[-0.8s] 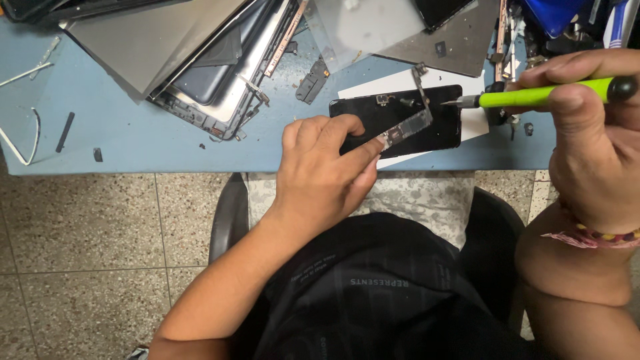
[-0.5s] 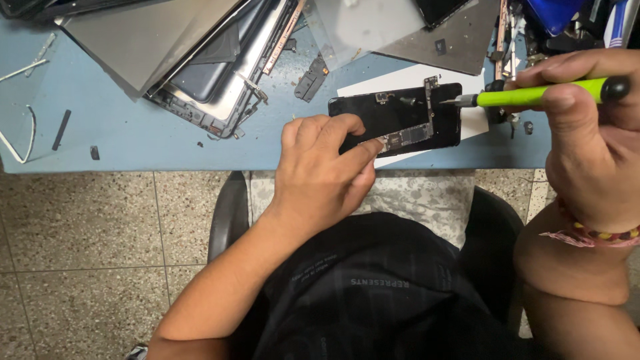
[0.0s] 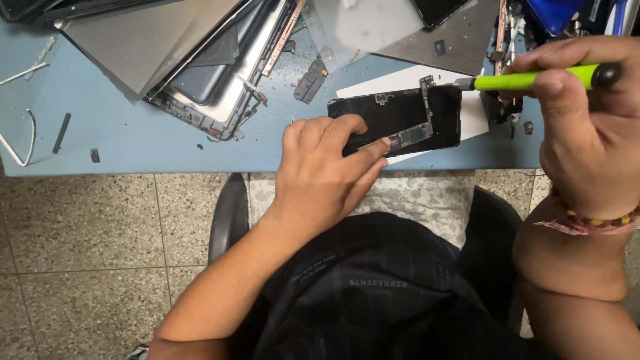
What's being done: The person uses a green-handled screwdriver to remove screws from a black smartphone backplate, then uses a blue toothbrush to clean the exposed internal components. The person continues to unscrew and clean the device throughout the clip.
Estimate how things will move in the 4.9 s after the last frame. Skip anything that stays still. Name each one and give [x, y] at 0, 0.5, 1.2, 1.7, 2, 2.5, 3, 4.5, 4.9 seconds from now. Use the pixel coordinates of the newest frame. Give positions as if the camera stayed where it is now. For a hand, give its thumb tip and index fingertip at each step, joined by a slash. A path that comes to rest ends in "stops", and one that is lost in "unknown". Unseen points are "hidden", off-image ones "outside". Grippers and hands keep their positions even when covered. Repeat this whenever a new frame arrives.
green-handled screwdriver: [528, 81] [521, 75] [519, 86] [512, 92] [508, 90] [507, 87] [499, 92] [486, 74] [471, 79]
L-shaped phone logic board: [417, 132] [417, 132] [411, 140] [422, 99] stops
left hand: [381, 165]/[386, 142] [381, 162]/[385, 143] [385, 171]/[381, 150] [420, 186]/[423, 129] [417, 184]/[424, 132] [417, 181]/[425, 133] [414, 180]/[422, 132] [410, 159]/[419, 129] [411, 159]/[421, 129]
right hand: [552, 85]/[555, 72] [546, 72]/[551, 63] [542, 81]/[549, 75] [531, 85]/[542, 77] [524, 80]/[533, 75] [525, 80]/[532, 74] [508, 87]/[517, 65] [487, 90]/[491, 58] [486, 94]/[484, 65]

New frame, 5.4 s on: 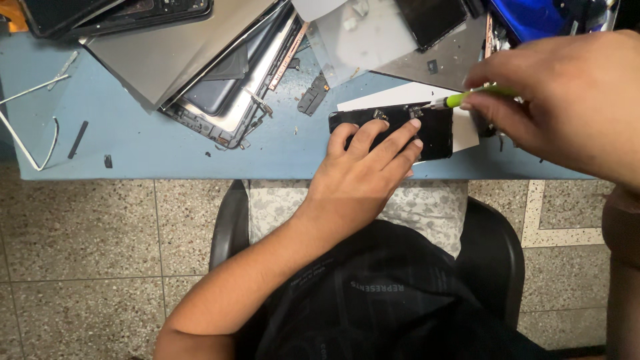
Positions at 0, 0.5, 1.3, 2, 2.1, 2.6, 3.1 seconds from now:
green-handled screwdriver: [472, 97] [487, 93] [486, 98] [502, 100] [502, 107] [482, 133] [503, 150]
L-shaped phone logic board: [416, 114] [415, 114] [416, 115] [416, 113] [414, 115] [403, 161] [403, 161]
left hand: [406, 168]/[415, 140] [406, 167]/[415, 140] [407, 170]/[416, 141] [408, 169]/[415, 141] [408, 171]/[412, 145] [390, 146]/[389, 128] [379, 133]/[378, 121]
right hand: [475, 110]/[473, 79] [470, 119]/[473, 79] [471, 120]/[471, 83] [489, 117]/[490, 94] [483, 127]/[485, 103] [464, 151]/[468, 128] [485, 166]/[496, 146]

